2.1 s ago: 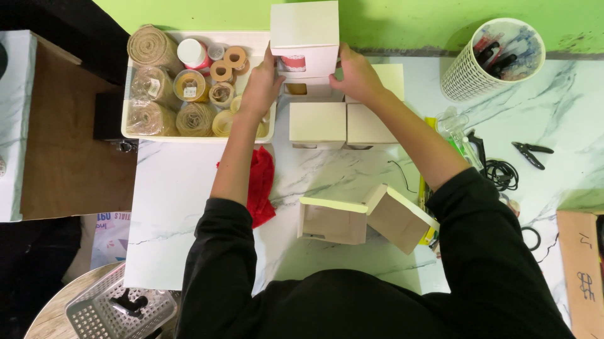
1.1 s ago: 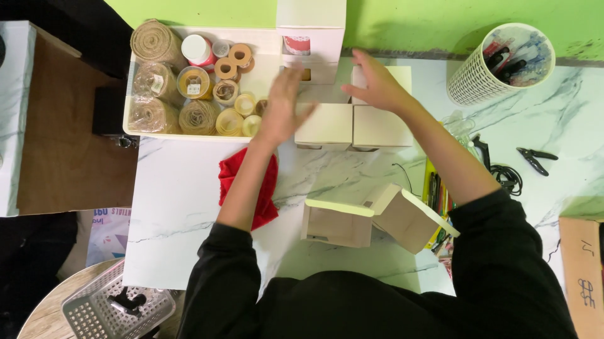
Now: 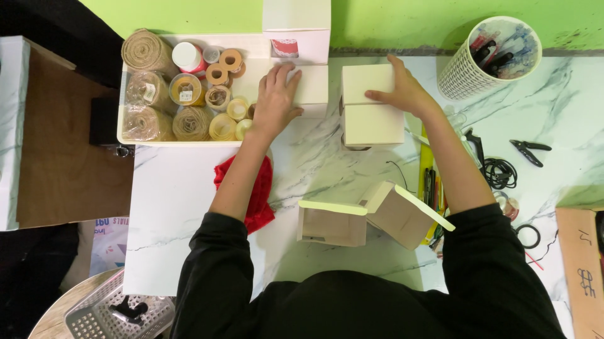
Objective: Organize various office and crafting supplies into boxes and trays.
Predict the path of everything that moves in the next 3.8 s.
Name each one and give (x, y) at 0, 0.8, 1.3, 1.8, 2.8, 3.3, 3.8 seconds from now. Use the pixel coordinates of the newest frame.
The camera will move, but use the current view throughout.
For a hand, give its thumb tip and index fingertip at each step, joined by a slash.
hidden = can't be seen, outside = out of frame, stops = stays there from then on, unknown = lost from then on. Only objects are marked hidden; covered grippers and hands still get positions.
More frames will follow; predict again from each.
white cardboard window box: (304, 90) (302, 103) stops
white cardboard window box: (367, 84) (368, 76) (371, 66) (315, 64) (294, 60) (304, 71) (304, 71)
left hand: (301, 112)/(298, 72) (351, 99)/(353, 65) (307, 100)/(296, 67) (315, 99)/(280, 44) (288, 89)/(265, 35) (298, 123)/(296, 105) (355, 145)/(345, 96)
right hand: (366, 96)/(392, 55) (371, 101)/(382, 51) (375, 89)/(389, 42) (321, 89)/(330, 35) (308, 84)/(328, 22) (361, 120)/(362, 71) (378, 144)/(383, 100)

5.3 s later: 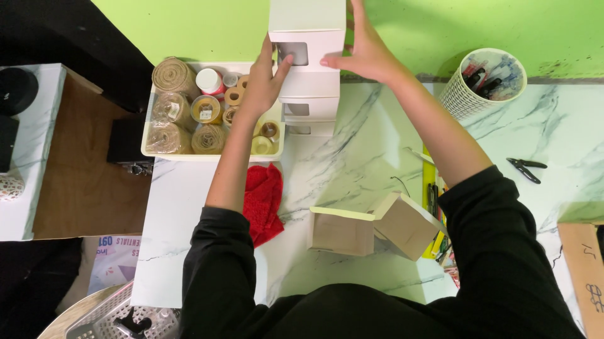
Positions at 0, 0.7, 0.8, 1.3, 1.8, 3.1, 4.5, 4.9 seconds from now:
white cardboard window box: (307, 34) (314, 82) hidden hidden hidden hidden hidden hidden
white cardboard box with flap lid: (342, 232) (342, 232) (342, 232) (341, 262) (321, 261) (326, 259) stops
white cardboard box with flap lid: (408, 226) (408, 226) (408, 226) (406, 243) stops
left hand: (292, 58)/(270, 28) (300, 225)/(295, 194) (305, 242)/(299, 208) (310, 254)/(304, 233) (294, 263)/(286, 230) (286, 257)/(291, 242) (298, 259)/(294, 252) (291, 255)/(290, 254)
right hand: (322, 64)/outside (374, 204)/(368, 170) (387, 222)/(380, 186) (424, 253)/(432, 223) (434, 278)/(437, 272) (338, 280)/(338, 268) (338, 282)/(338, 273) (337, 282)/(338, 276)

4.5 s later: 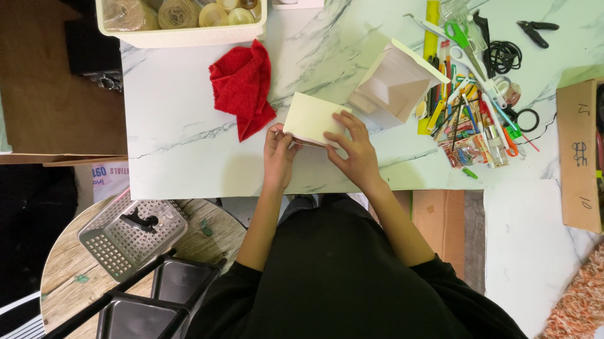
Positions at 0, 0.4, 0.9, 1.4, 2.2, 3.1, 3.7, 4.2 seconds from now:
white cardboard box with flap lid: (316, 121) (315, 122) (312, 125) (313, 120) (306, 107) stops
white cardboard box with flap lid: (396, 85) (396, 85) (396, 85) (396, 85) (394, 89) (381, 96) stops
left hand: (289, 136)/(285, 129) (281, 131)/(281, 131) (288, 135)/(280, 127) (302, 130)/(296, 123) (370, 100)/(373, 78) (353, 98)/(366, 72) (353, 112)/(365, 76) (353, 107)/(364, 80)
right hand: (328, 146)/(327, 136) (327, 147)/(326, 138) (328, 153)/(323, 140) (339, 150)/(337, 129) (390, 115)/(417, 100) (409, 106)/(407, 94) (376, 136)/(381, 105) (375, 130)/(373, 112)

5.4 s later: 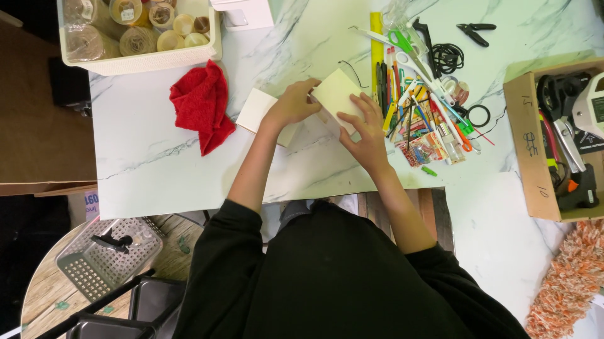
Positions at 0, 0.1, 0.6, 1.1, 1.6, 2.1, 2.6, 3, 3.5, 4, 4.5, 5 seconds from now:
white cardboard box with flap lid: (261, 114) (261, 114) (261, 114) (274, 126) (260, 146) (119, 16) outside outside outside outside stops
white cardboard box with flap lid: (340, 99) (340, 99) (340, 103) (334, 88) (299, 97) (263, 71) (251, 81) stops
left hand: (318, 104)/(320, 83) (319, 104)/(322, 85) (317, 98)/(321, 85) (289, 135)/(250, 92) (286, 164)/(253, 117) (179, 65)/outside (169, 1)/outside outside outside outside (160, 3)/outside (163, 3)/outside
right hand: (342, 129)/(340, 115) (343, 129)/(340, 116) (339, 134)/(338, 117) (331, 124)/(341, 99) (307, 123)/(327, 89) (261, 109)/(271, 83) outside (198, 12)/outside (204, 8)/outside (201, 4)/outside (206, 13)/outside (206, 13)/outside

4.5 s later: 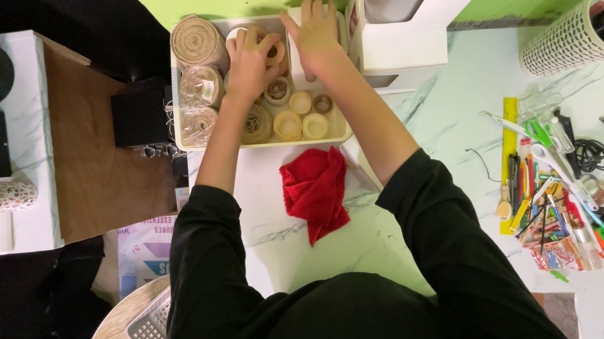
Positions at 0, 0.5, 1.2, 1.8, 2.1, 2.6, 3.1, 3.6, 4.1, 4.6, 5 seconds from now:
white cardboard box with flap lid: (313, 47) (313, 45) (314, 82) stops
white cardboard box with flap lid: (360, 165) (360, 165) (360, 165) (389, 176) (322, 83) (310, 39) (316, 25) (315, 23) (322, 46) stops
red cloth: (314, 191) (314, 191) (314, 191) (314, 191) (314, 191) (314, 191) (314, 191) (314, 191) (314, 191) (333, 202) (410, 205)
left hand: (278, 65)/(278, 38) (280, 65)/(277, 38) (362, 188)/(358, 150) (399, 228)/(376, 156) (332, 135)/(293, 69) (316, 68)/(278, 5) (316, 66)/(278, 7) (313, 71)/(284, 9) (315, 112)/(293, 69) (345, 236)/(337, 202) (398, 233)/(411, 212)
right hand: (317, 77)/(285, 10) (315, 76)/(278, 12) (394, 168)/(402, 121) (414, 201)/(429, 163) (348, 152)/(353, 112) (342, 62)/(334, 18) (339, 60)/(328, 4) (341, 59)/(334, 5) (328, 150)/(330, 108) (348, 235)/(345, 214) (421, 237)/(425, 219)

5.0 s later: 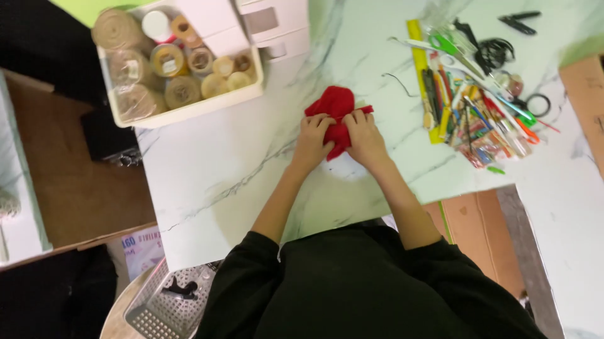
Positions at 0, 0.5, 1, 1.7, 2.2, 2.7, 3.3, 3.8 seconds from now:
red cloth: (337, 119) (368, 151) (395, 151) (471, 102) stops
left hand: (330, 145)/(333, 121) (352, 129)/(360, 117) (384, 153)/(395, 131) (521, 114)/(532, 88) outside outside outside outside
right hand: (350, 142)/(345, 122) (393, 161)/(410, 121) (443, 167)/(445, 137) (554, 131)/(575, 96) outside outside outside outside

